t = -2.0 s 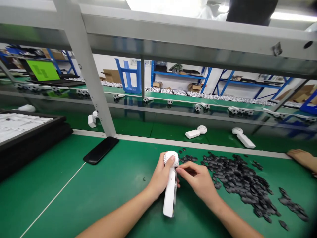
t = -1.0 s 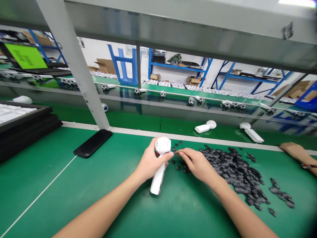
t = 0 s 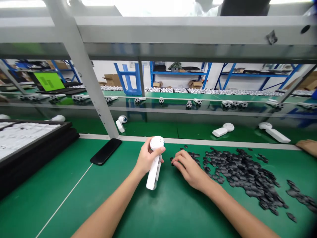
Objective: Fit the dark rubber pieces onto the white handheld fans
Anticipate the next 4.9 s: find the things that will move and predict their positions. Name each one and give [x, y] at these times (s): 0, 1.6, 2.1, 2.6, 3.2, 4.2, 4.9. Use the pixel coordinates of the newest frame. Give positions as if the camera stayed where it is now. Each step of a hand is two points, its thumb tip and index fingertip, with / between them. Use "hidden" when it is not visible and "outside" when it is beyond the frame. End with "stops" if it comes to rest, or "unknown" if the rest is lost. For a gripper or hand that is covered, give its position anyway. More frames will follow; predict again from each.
white handheld fan: [155, 163] [175, 158] [163, 151] [163, 151] [168, 158] [167, 158] [158, 151]
dark rubber piece: hidden hidden hidden [189, 166] [177, 170] hidden hidden
left hand: [165, 147]/[160, 141] [189, 171]/[179, 148] [171, 152]/[167, 144] [169, 159]/[166, 144] [173, 173]/[174, 155] [175, 166]/[172, 156] [163, 150]/[161, 146]

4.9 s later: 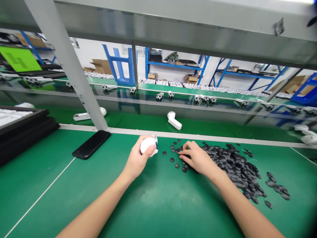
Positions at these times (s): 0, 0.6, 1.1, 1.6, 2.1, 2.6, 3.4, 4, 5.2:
white handheld fan: [150, 145] [151, 146] [152, 147] [163, 144] [165, 145] [158, 143] [154, 138] [160, 141] [164, 143]
left hand: [155, 145]/[153, 140] [160, 148]/[156, 142] [163, 151]/[160, 142] [170, 172]/[173, 155] [176, 172]/[174, 159] [161, 152]/[161, 148] [164, 156]/[159, 143] [167, 159]/[162, 142] [164, 155]/[162, 150]
right hand: [181, 156]/[178, 156] [181, 160]/[177, 159] [180, 160]/[178, 160] [170, 165]/[172, 169] [168, 167]/[179, 173] [188, 152]/[187, 154] [188, 152]/[185, 151] [178, 152]/[177, 153] [183, 147]/[174, 156]

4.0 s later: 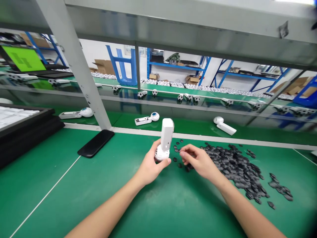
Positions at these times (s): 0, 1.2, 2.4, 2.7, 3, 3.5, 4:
white handheld fan: [165, 141] [170, 142] [172, 120] stops
white handheld fan: [147, 120] [147, 120] [180, 116] [174, 137] [164, 149] [167, 160] [167, 172]
left hand: [171, 159]/[166, 141] [168, 154]/[166, 150] [179, 120]/[175, 119] [171, 127]/[170, 135] [160, 135]/[164, 148] [166, 143]/[166, 140] [182, 164]/[170, 145]
right hand: [182, 152]/[181, 153] [187, 147]/[177, 156] [183, 150]/[181, 149] [184, 150]/[184, 151] [184, 150]/[181, 149] [174, 164]/[178, 168] [175, 163]/[178, 167]

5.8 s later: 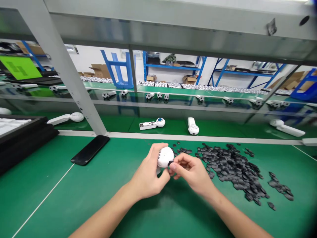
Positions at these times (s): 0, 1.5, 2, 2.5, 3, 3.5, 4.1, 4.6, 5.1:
white handheld fan: [164, 158] [151, 147] [162, 155] [162, 156] [157, 153] [155, 152] [157, 144] [160, 145] [162, 149]
dark rubber piece: hidden hidden hidden hidden hidden hidden [175, 161] [168, 166] hidden
left hand: [170, 169]/[169, 147] [161, 152]/[152, 139] [170, 170]/[166, 150] [177, 170]/[167, 152] [165, 156]/[161, 149] [165, 155]/[160, 148] [169, 166]/[164, 151] [173, 174]/[173, 157] [176, 174]/[174, 163]
right hand: [170, 164]/[173, 168] [176, 151]/[175, 153] [170, 165]/[174, 167] [169, 165]/[178, 169] [186, 151]/[182, 155] [187, 158]/[186, 159] [176, 159]/[177, 162] [169, 167]/[175, 170] [168, 169]/[180, 175]

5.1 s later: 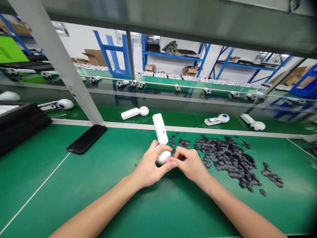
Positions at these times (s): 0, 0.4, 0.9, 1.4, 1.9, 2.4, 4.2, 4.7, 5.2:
white handheld fan: [161, 139] [162, 138] [155, 136] [156, 134] [156, 134] [165, 141] [169, 106] stops
white handheld fan: [56, 105] [56, 105] [56, 105] [56, 105] [56, 105] [56, 105] [120, 109] [124, 108] [143, 140]
dark rubber piece: hidden hidden hidden hidden [174, 146] [167, 153] hidden hidden hidden
left hand: [175, 163]/[173, 152] [172, 157]/[170, 151] [162, 143]/[162, 143] [165, 148]/[160, 131] [166, 151]/[163, 140] [166, 158]/[168, 145] [133, 112]/[128, 102] [131, 108]/[128, 106] [158, 133]/[151, 128]
right hand: [167, 159]/[178, 164] [170, 153]/[171, 161] [185, 141]/[182, 140] [184, 145]/[182, 144] [175, 147]/[175, 149] [167, 154]/[171, 156] [191, 148]/[188, 150] [190, 141]/[189, 145] [182, 145]/[179, 144]

